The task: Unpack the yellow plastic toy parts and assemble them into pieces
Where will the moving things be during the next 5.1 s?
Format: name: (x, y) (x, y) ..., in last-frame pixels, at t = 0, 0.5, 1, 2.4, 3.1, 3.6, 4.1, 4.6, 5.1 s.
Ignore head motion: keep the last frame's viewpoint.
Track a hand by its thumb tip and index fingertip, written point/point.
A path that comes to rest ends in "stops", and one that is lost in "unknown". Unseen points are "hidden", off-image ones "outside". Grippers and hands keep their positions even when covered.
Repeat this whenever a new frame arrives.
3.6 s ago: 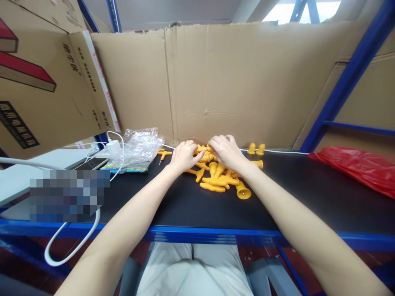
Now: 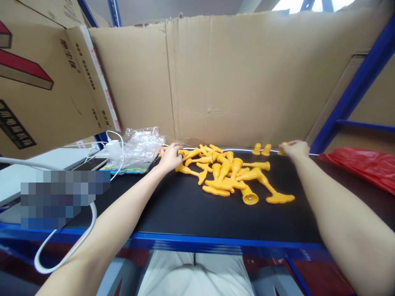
yellow bell-shaped cap: (283, 149) (278, 151) (270, 150) (273, 152) stops
left hand: (180, 154)/(184, 151) (184, 158)/(189, 157) (185, 159)/(190, 157) (207, 155)/(211, 147) (206, 157)/(206, 157) (205, 156)/(205, 156) (205, 160)/(204, 162) (206, 158)/(203, 159) (205, 156)/(202, 158)
right hand: (280, 147)/(286, 146) (275, 152)/(281, 150) (272, 151)/(276, 146) (219, 152)/(215, 150) (212, 156)/(210, 155) (212, 155)/(208, 154) (212, 159)/(208, 157) (213, 155)/(208, 154) (213, 156)/(206, 152)

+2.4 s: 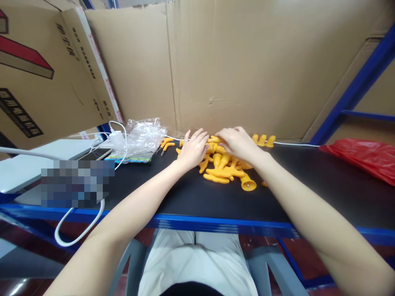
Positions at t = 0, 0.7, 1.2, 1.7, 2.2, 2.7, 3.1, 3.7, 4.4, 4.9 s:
left hand: (208, 145)/(212, 137) (207, 147)/(207, 147) (206, 146)/(206, 146) (206, 149)/(205, 152) (207, 148)/(204, 149) (206, 146)/(203, 148) (206, 148)/(204, 148) (208, 148)/(204, 150) stops
right hand: (220, 142)/(215, 140) (213, 146)/(211, 145) (213, 144)/(209, 144) (213, 149)/(209, 147) (214, 145)/(209, 144) (213, 146)/(207, 142) (215, 146)/(208, 145) (211, 148)/(209, 146) (210, 149)/(209, 147) (214, 145)/(211, 145)

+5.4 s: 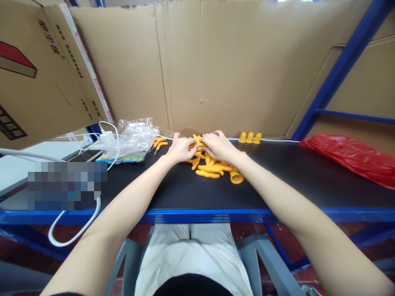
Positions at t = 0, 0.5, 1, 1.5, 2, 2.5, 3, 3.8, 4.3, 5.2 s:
yellow bell-shaped cap: (205, 142) (205, 141) (205, 141) (206, 139) (208, 135) (231, 130) (258, 145) (249, 142) (234, 137) (235, 136)
yellow T-handle with metal screw: (191, 144) (191, 144) (191, 144) (191, 145) (189, 143) (185, 143) (185, 143) (185, 143) (184, 142) (169, 138)
left hand: (198, 146)/(193, 149) (198, 145)/(193, 149) (199, 145)/(193, 150) (200, 145)/(195, 149) (202, 141)/(200, 146) (192, 144)/(191, 145) (192, 144)/(191, 146) (192, 145)/(192, 146) (192, 144)/(191, 146) (177, 145)/(174, 144)
right hand: (203, 147)/(201, 144) (204, 147)/(200, 144) (205, 145)/(202, 143) (209, 143)/(205, 142) (211, 136)/(205, 137) (228, 133)/(231, 131) (261, 142)/(262, 140) (253, 147)/(251, 137) (244, 146)/(238, 135) (244, 143)/(242, 132)

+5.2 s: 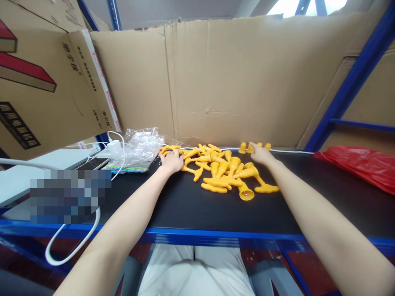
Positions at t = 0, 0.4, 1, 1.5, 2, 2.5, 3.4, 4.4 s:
yellow bell-shaped cap: (185, 168) (185, 168) (183, 167) (193, 160) (215, 148) (213, 150) (211, 151) (210, 152)
yellow T-handle with metal screw: (198, 173) (198, 173) (193, 174) (198, 144) (196, 141) (195, 146) (194, 152) (194, 154)
left hand: (182, 155)/(179, 154) (177, 156)/(176, 156) (185, 168)/(185, 169) (200, 153)/(198, 151) (208, 147)/(206, 140) (205, 151)/(208, 146) (204, 154)/(205, 151) (203, 154)/(203, 153)
right hand: (252, 154)/(250, 143) (252, 155)/(249, 146) (250, 152)/(246, 147) (234, 138)/(229, 136) (210, 148)/(207, 144) (210, 150)/(210, 149) (212, 151)/(209, 150) (210, 152)/(206, 149)

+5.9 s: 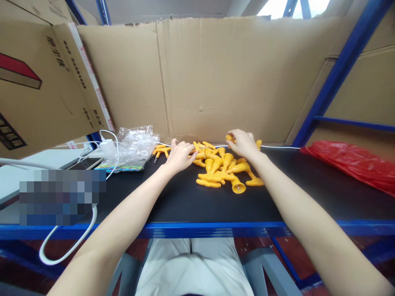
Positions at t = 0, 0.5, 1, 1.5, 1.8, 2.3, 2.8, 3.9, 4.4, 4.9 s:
yellow bell-shaped cap: (230, 138) (244, 151) (235, 147) (227, 145) (228, 144) stops
yellow T-handle with metal screw: (188, 150) (187, 150) (186, 150) (185, 149) (184, 149) (181, 148) (169, 142) (164, 150) stops
yellow T-handle piece with bell cap: hidden hidden hidden hidden hidden hidden (183, 152) (183, 152) (183, 152) (179, 144)
left hand: (196, 152)/(193, 154) (197, 152)/(194, 154) (196, 152)/(194, 154) (196, 152)/(192, 154) (195, 152)/(192, 155) (191, 151)/(191, 150) (167, 146)/(170, 145) (171, 156)/(174, 155) (173, 154)/(176, 151) (178, 150)/(184, 147)
right hand: (229, 141)/(227, 135) (247, 149)/(246, 146) (238, 146)/(237, 145) (230, 142)/(229, 143) (231, 142)/(230, 141) (231, 137)/(229, 138) (233, 142)/(231, 142) (232, 145)/(231, 146) stops

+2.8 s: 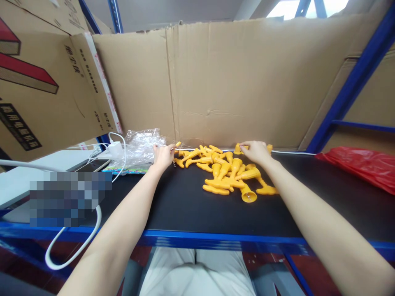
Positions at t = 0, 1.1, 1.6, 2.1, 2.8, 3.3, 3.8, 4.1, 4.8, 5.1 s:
yellow T-handle with metal screw: (175, 146) (170, 154) stops
yellow T-handle piece with bell cap: (188, 155) (188, 155) (188, 155) (186, 148) (210, 144) (210, 144) (208, 148) (207, 151) stops
left hand: (173, 150)/(176, 148) (177, 160)/(179, 159) (178, 157)/(182, 155) (185, 154)/(190, 151) (200, 157)/(212, 152) (203, 152)/(205, 145) (201, 151)/(205, 149) (203, 155)/(205, 154) (205, 155)/(203, 156) (205, 155)/(203, 157)
right hand: (241, 147)/(239, 147) (240, 150)/(239, 151) (241, 150)/(238, 152) (240, 150)/(237, 151) (213, 150)/(211, 141) (212, 147)/(217, 142) (211, 149)/(211, 146) (211, 154)/(207, 150) stops

